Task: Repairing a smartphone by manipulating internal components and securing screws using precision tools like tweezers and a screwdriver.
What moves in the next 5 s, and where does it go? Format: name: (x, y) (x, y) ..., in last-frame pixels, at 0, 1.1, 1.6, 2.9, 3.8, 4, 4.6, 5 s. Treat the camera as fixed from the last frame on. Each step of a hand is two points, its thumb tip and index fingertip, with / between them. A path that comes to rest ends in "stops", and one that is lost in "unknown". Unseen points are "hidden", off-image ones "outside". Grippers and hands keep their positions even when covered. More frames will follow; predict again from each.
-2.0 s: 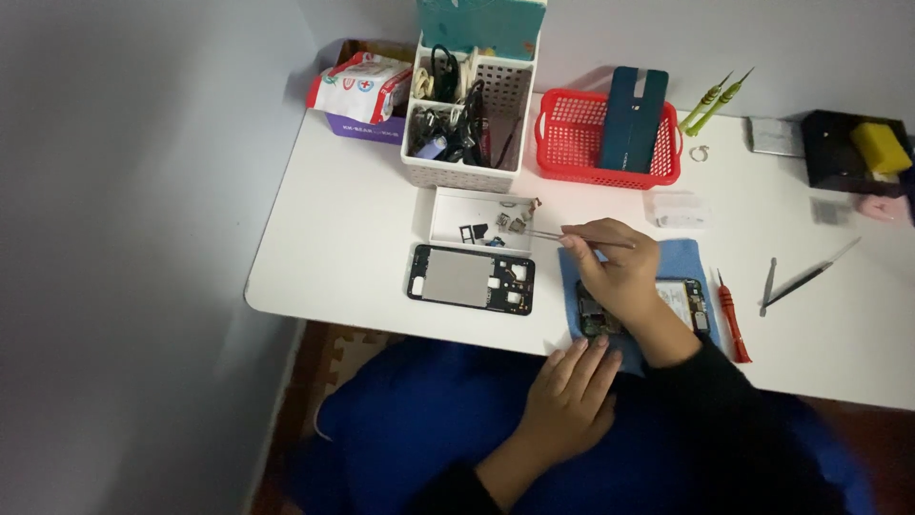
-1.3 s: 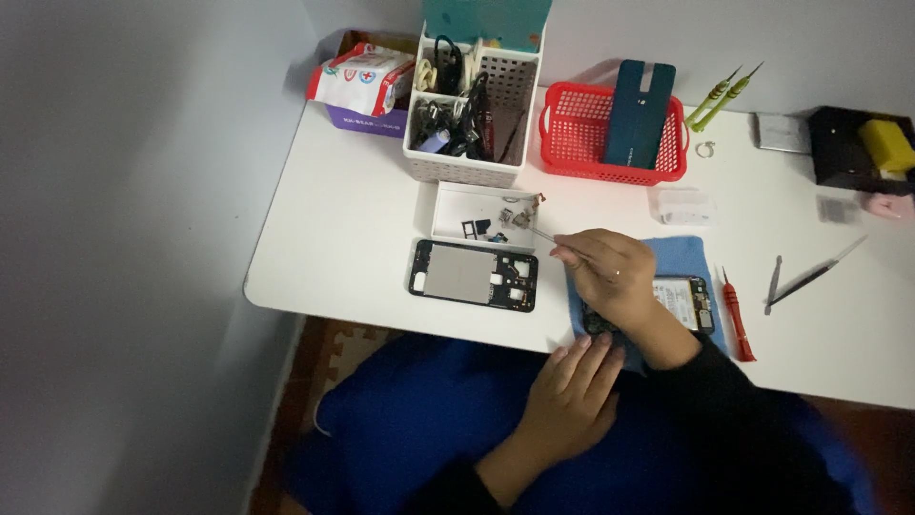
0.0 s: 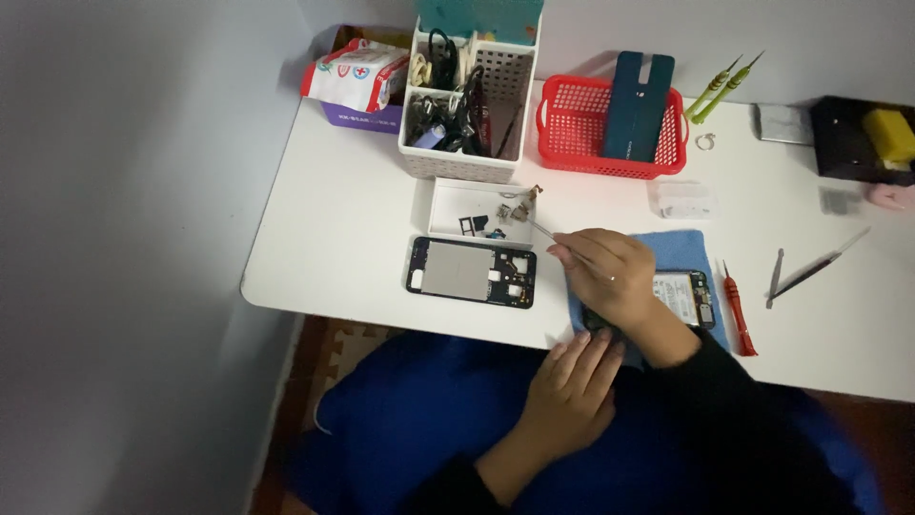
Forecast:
silver tweezers: (570, 250) (591, 237) (837, 288) outside outside stops
pink toothbrush: hidden hidden outside outside outside outside (646, 349) (643, 350)
small phone camera module: hidden hidden hidden (701, 345) (654, 324) (650, 323) (600, 305) (599, 302)
left hand: (610, 391)/(621, 350) (612, 391)/(622, 349) (514, 229)/(518, 213) (696, 342)/(685, 340) (648, 330)/(651, 322) (638, 324)/(643, 322) (600, 310)/(580, 281) (603, 312)/(586, 281)
right hand: (552, 247)/(558, 241) (574, 231)/(570, 231) (767, 245)/(750, 245) (802, 323)/(851, 313) outside outside (657, 389)/(659, 359) (661, 387)/(663, 356)

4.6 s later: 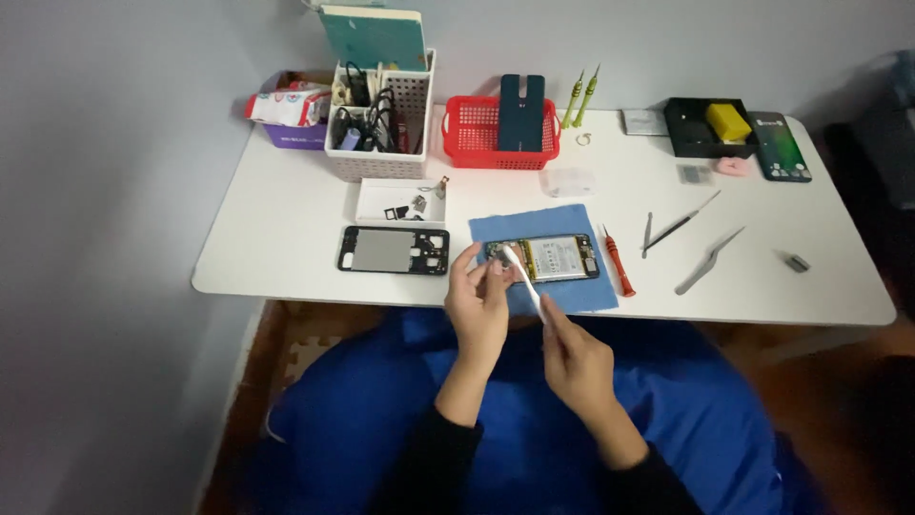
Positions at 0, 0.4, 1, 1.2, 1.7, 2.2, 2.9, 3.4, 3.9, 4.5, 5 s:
pink toothbrush: (530, 289) (530, 292) (549, 284) (535, 286) (528, 292) (539, 284) (852, 253) (813, 257) stops
black-handled blade tool: (681, 222) (681, 222) (681, 222) (681, 222) (681, 222) (681, 222) (681, 222) (681, 222) (668, 235) (652, 246) (633, 258)
small phone camera module: (496, 263) (493, 259) (483, 256) (496, 265) (491, 266) (494, 256) (499, 257) (500, 256) (490, 251) (525, 277) (543, 293)
left hand: (496, 267)/(479, 246) (496, 266)/(481, 243) (480, 266)/(481, 245) (494, 278)/(494, 261) (492, 275)/(490, 264) (492, 274)/(494, 260) (496, 277)/(500, 260) (495, 275)/(499, 257) (484, 267)/(487, 248) (531, 282)/(523, 257) (553, 303)/(544, 282)
right hand: (550, 328)/(542, 296) (554, 327)/(548, 296) (567, 318)/(559, 288) (555, 320)/(543, 298) (549, 321)/(540, 306) (556, 318)/(547, 299) (787, 276)/(817, 270) (791, 275)/(892, 288) (692, 226)/(712, 198) (713, 226)/(709, 208) (610, 264)/(589, 270)

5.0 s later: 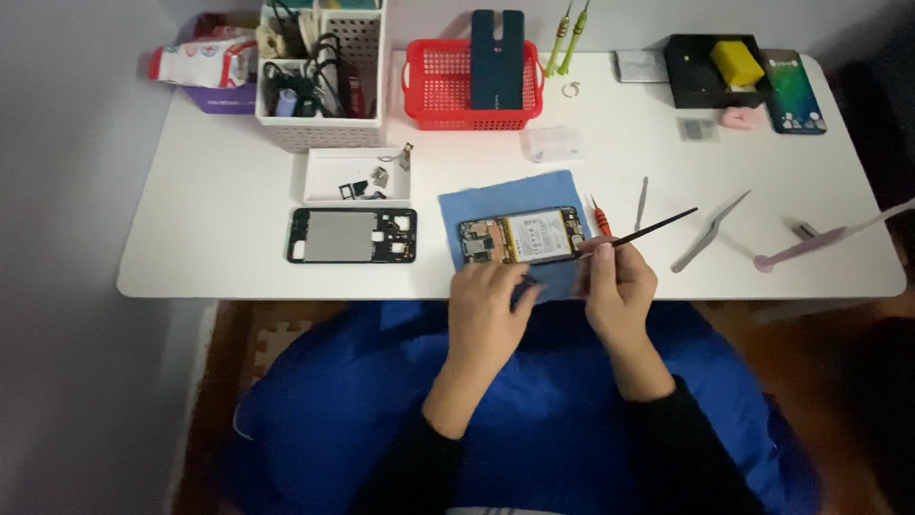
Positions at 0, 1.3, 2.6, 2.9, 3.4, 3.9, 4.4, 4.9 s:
left hand: (538, 289)/(527, 267) (550, 288)/(537, 284) stops

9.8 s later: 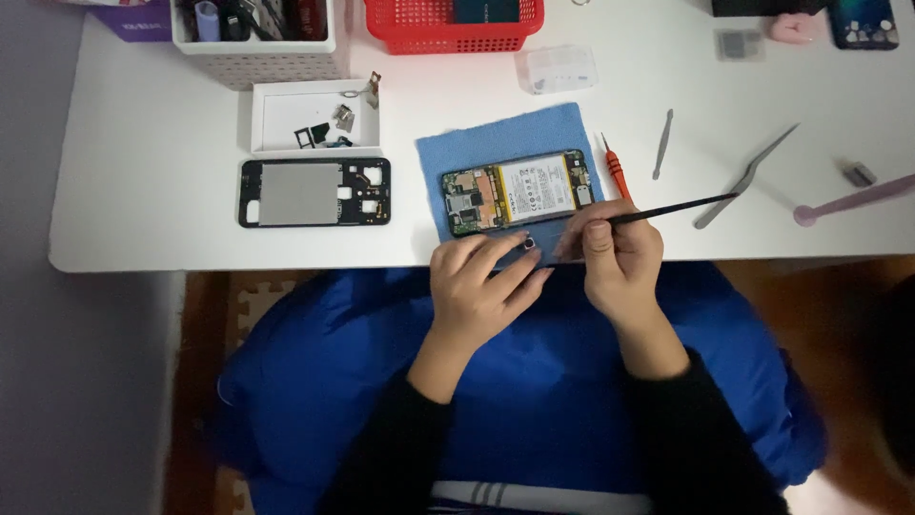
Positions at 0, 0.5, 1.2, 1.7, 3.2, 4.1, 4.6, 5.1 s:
black-handled blade tool: (632, 217) (635, 215) (661, 203) (587, 224) (558, 243) (569, 240) (575, 237) (729, 180)
small phone camera module: (529, 243) (528, 242) (527, 242) (497, 232) (494, 227) (490, 230) (494, 226) (520, 242)
left hand: (547, 263)/(539, 254) (546, 263)/(537, 253) (545, 263)/(533, 256) (508, 243)/(495, 247) (504, 244)/(494, 261) (501, 242)/(492, 256) (503, 240)/(494, 257) (519, 245)/(504, 239)
right hand: (592, 218)/(570, 233) (597, 217)/(575, 233) (624, 210)/(595, 222) (532, 201)/(515, 215) (517, 216)/(506, 221) (529, 216)/(518, 226) (525, 215)/(514, 223) (721, 170)/(706, 155)

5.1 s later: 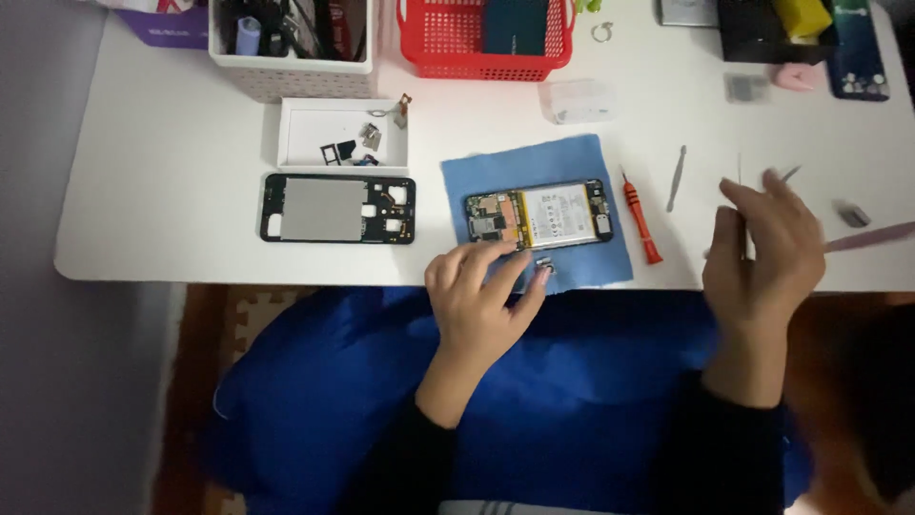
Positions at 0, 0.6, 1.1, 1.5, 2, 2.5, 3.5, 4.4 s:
black-handled blade tool: (743, 215) (690, 214) stops
small phone camera module: (545, 265) (542, 276) (496, 225) (499, 223) hidden hidden hidden hidden
left hand: (544, 268)/(528, 261) (548, 277)/(539, 277) (496, 224)/(489, 223) (494, 215)/(491, 214) (503, 225)/(500, 214) (515, 257)/(507, 227) (528, 257)/(507, 216) (517, 232)/(505, 214)
right hand: (736, 205)/(724, 190) (748, 220)/(735, 181) (543, 263)/(533, 242) stops

